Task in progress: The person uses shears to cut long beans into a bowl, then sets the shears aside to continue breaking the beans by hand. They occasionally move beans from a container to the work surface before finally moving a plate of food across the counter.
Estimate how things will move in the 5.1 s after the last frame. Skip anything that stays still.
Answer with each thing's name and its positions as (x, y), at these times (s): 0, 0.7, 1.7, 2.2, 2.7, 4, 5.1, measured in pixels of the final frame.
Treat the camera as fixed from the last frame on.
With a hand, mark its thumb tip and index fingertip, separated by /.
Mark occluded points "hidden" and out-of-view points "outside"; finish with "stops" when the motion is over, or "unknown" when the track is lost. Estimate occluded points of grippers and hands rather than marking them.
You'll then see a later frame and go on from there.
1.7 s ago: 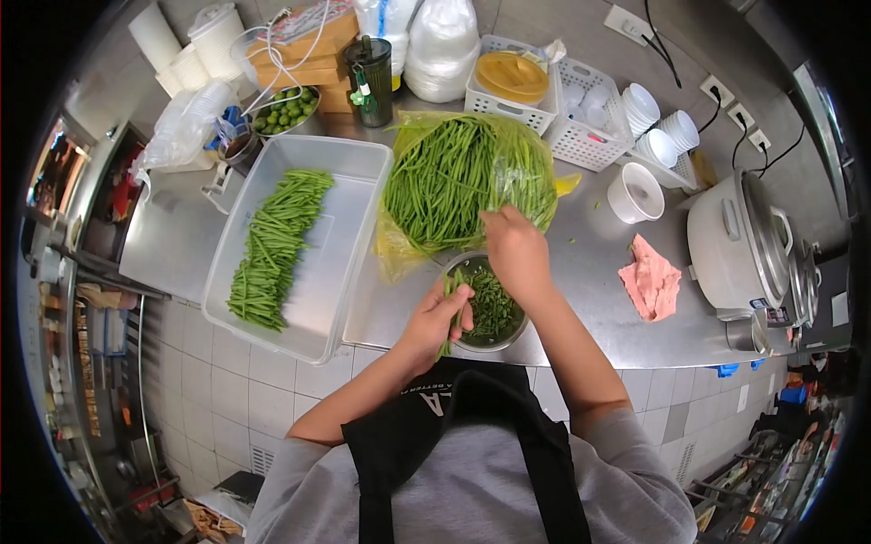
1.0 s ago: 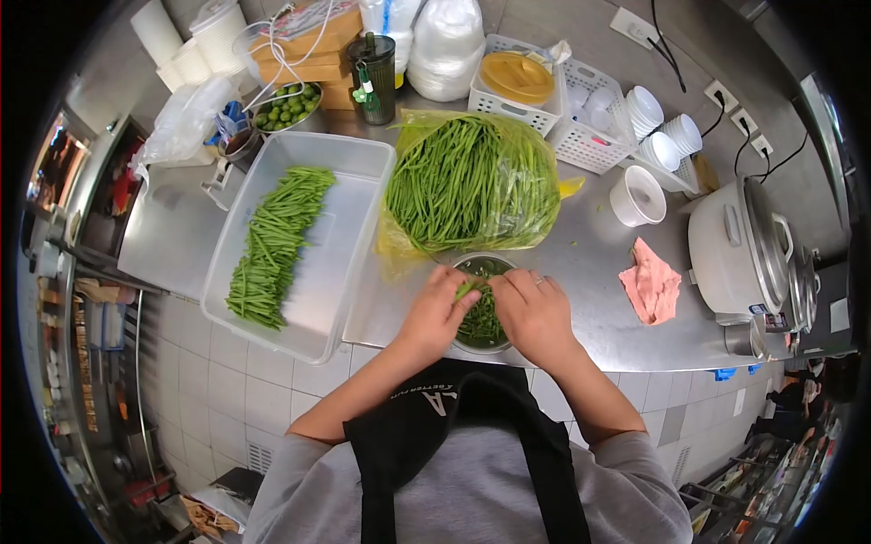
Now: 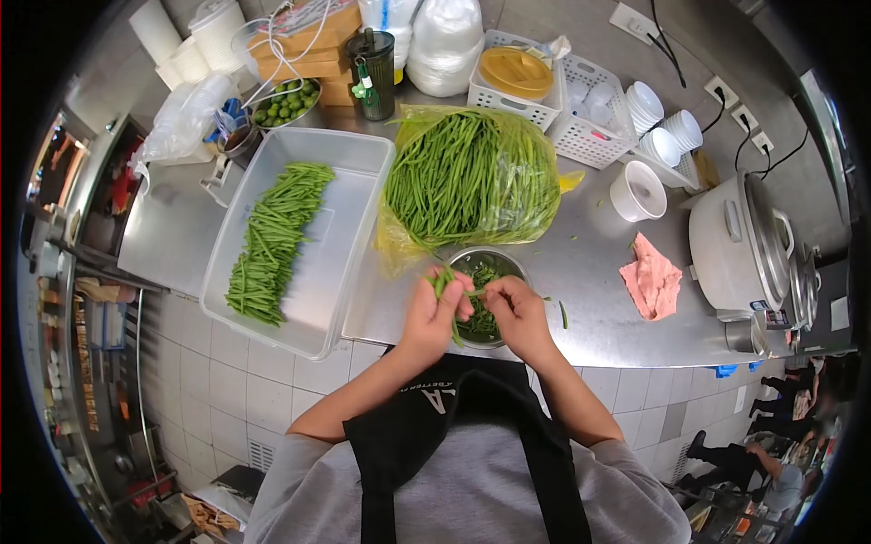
bunch of green beans: (446, 290) (431, 316) (469, 297) (470, 288) (444, 273) (401, 262) (448, 267)
left hand: (456, 283)/(463, 282) (435, 286)/(444, 288) (487, 305)/(473, 294) (483, 292)/(473, 283) (455, 267)/(459, 273) (418, 260)/(408, 249) (460, 273)/(449, 259)
right hand: (490, 294)/(488, 293) (442, 236)/(439, 233) (518, 285)/(504, 275) (533, 264)/(527, 259) (502, 300)/(497, 295) (446, 246)/(445, 242) (478, 268)/(477, 261)

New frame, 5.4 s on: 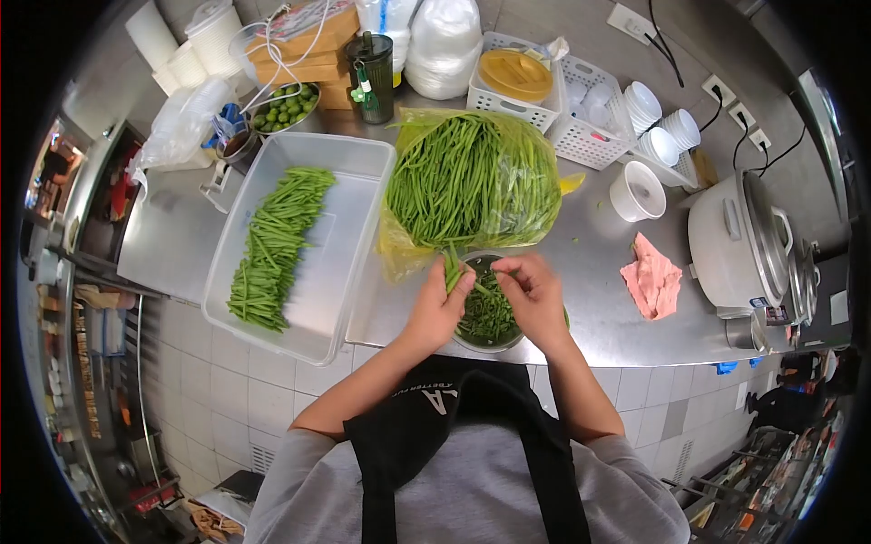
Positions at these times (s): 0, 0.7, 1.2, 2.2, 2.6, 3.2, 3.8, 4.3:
bunch of green beans: (453, 273) (462, 299) (446, 326) (470, 292) (445, 272) (460, 311) (430, 307) (444, 272)
left hand: (473, 276)/(464, 274) (483, 310)/(477, 307) (460, 301)/(462, 312) (485, 302)/(475, 292) (458, 271)/(459, 269) (476, 313)/(473, 305) (444, 286)/(440, 292) (472, 283)/(470, 268)
right hand: (504, 274)/(499, 270) (497, 261)/(492, 253) (478, 212)/(474, 206) (508, 279)/(508, 273) (506, 290)/(502, 281) (499, 286)/(498, 288) (469, 221)/(466, 215) (490, 274)/(491, 268)

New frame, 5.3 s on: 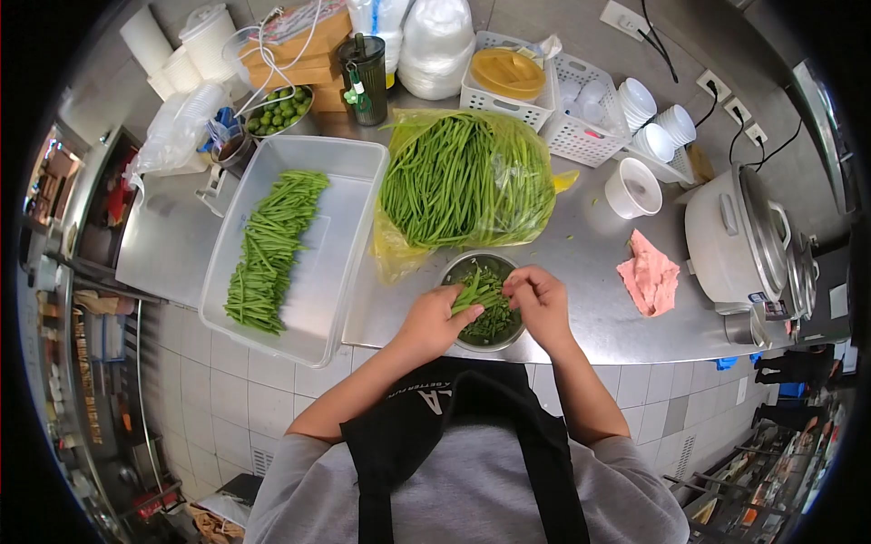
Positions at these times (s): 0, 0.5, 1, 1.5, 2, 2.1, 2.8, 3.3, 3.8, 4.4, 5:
bunch of green beans: (467, 295) (465, 293) (459, 284) (425, 271) (422, 271) (422, 273) (431, 279) (442, 283) (391, 261) (303, 181) hidden
left hand: (479, 310)/(466, 300) (475, 305)/(465, 294) (472, 293)/(471, 291) (423, 248)/(433, 247) (422, 249)/(431, 246) (423, 253)/(433, 251) (433, 261)/(445, 259) (448, 271)/(458, 267) (400, 245)/(412, 243) (287, 158)/(288, 154) (312, 128)/(309, 116)
right hand: (510, 287)/(507, 285) (506, 302)/(504, 297) (505, 285)/(503, 288) (484, 306)/(482, 301) (485, 301)/(482, 301) (491, 295)/(487, 297) (486, 290)/(480, 291) (486, 296)/(482, 298) (500, 283)/(495, 287) (520, 288)/(515, 292) (498, 300)/(498, 292)

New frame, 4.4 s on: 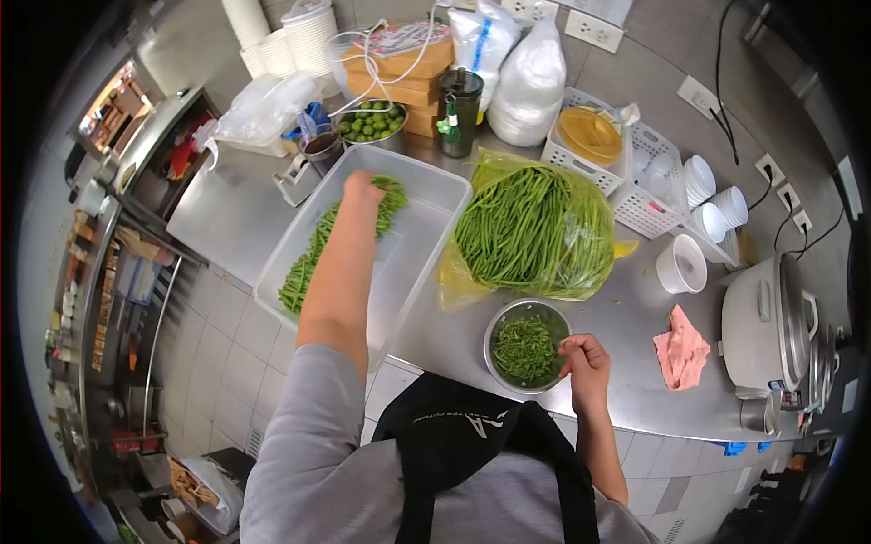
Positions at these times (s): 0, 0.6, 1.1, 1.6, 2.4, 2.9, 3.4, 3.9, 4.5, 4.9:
few green beans: hidden hidden hidden hidden (529, 335) (530, 340) (523, 320) (519, 305) (518, 306) (527, 321)
left hand: (370, 169)/(372, 164) (411, 150)/(409, 137) (512, 245)/(504, 240) (511, 240)/(507, 249) (525, 339)/(526, 354) (528, 347)/(524, 355) (530, 323)/(537, 324) (530, 311)/(535, 308) (530, 312)/(536, 307) (540, 326)/(545, 324)
right hand: (569, 341)/(563, 343) (546, 348)/(548, 340) (545, 353)/(548, 343) (542, 356)/(545, 347) (560, 337)/(558, 327) (547, 349)/(548, 336) (571, 331)/(572, 326) (551, 340)/(554, 334) (561, 335)/(563, 328) (551, 338)/(546, 338)

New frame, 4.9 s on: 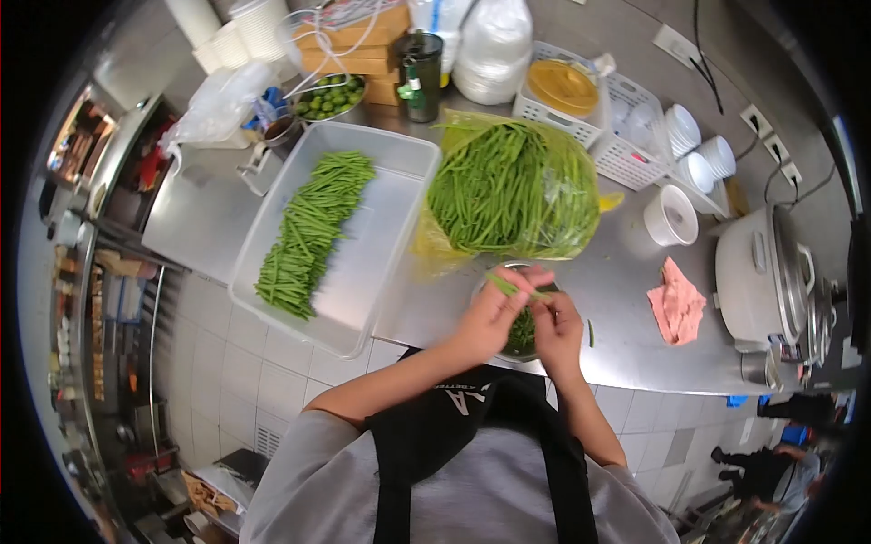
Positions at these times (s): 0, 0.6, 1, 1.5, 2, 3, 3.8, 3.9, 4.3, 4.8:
few green beans: (512, 287) (336, 164) hidden hidden hidden hidden hidden hidden hidden hidden
small bunch of green beans: hidden hidden hidden hidden hidden hidden (503, 317) (501, 322) (488, 303) (487, 295)
left hand: (525, 292)/(531, 290) (335, 156)/(342, 156) (443, 179)/(444, 169) (507, 214)/(485, 199) (493, 213)/(484, 200) (462, 277)/(451, 242) (494, 325)/(491, 314) (492, 330)/(490, 320) (490, 317)/(490, 315) (498, 306)/(501, 299)
right hand: (539, 303)/(534, 303) (547, 305)/(543, 308) (526, 316)/(530, 302) (522, 324)/(526, 309) (527, 327)/(530, 313) (528, 327)/(531, 314) (541, 329)/(535, 304) (537, 330)/(532, 308) (551, 301)/(548, 294) (528, 318)/(527, 314)

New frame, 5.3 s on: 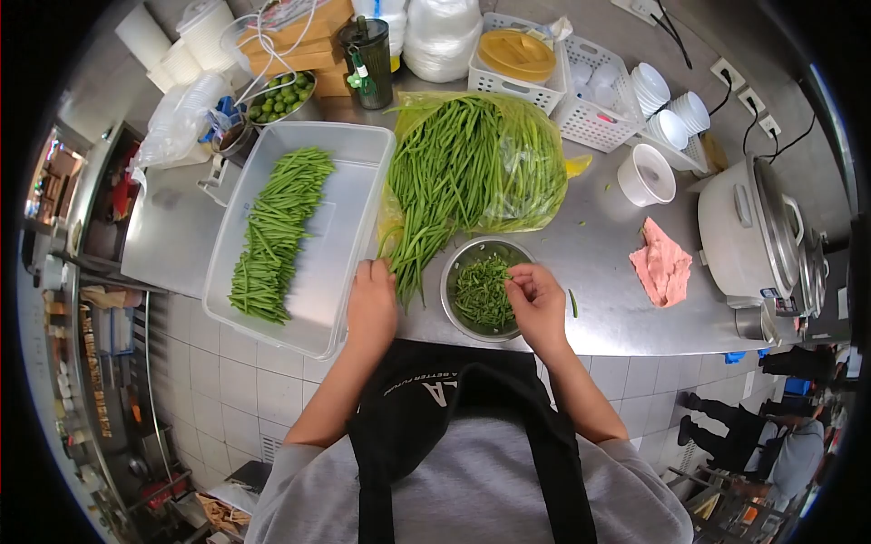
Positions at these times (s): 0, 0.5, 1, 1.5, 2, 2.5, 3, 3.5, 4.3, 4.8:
small bunch of green beans: (380, 261) (436, 284) (470, 296) (448, 278) (438, 282) (418, 294) (425, 269) (399, 255) (413, 283) (424, 273)
left hand: (395, 279)/(389, 271) (422, 294)/(422, 281) (459, 308)/(460, 291) (461, 286)/(455, 282) (456, 287)/(450, 282) (438, 297)/(427, 293) (439, 277)/(427, 268) (411, 251)/(406, 254) (432, 287)/(422, 287) (440, 268)/(439, 258)
right hand: (510, 282)/(511, 275) (479, 302)/(475, 276) (505, 298)/(499, 279) (519, 278)/(515, 259) (498, 295)/(496, 288) (442, 235)/(437, 231) (468, 265)/(471, 259) (480, 247)/(480, 223) (496, 248)/(483, 239) (501, 233)/(501, 226)

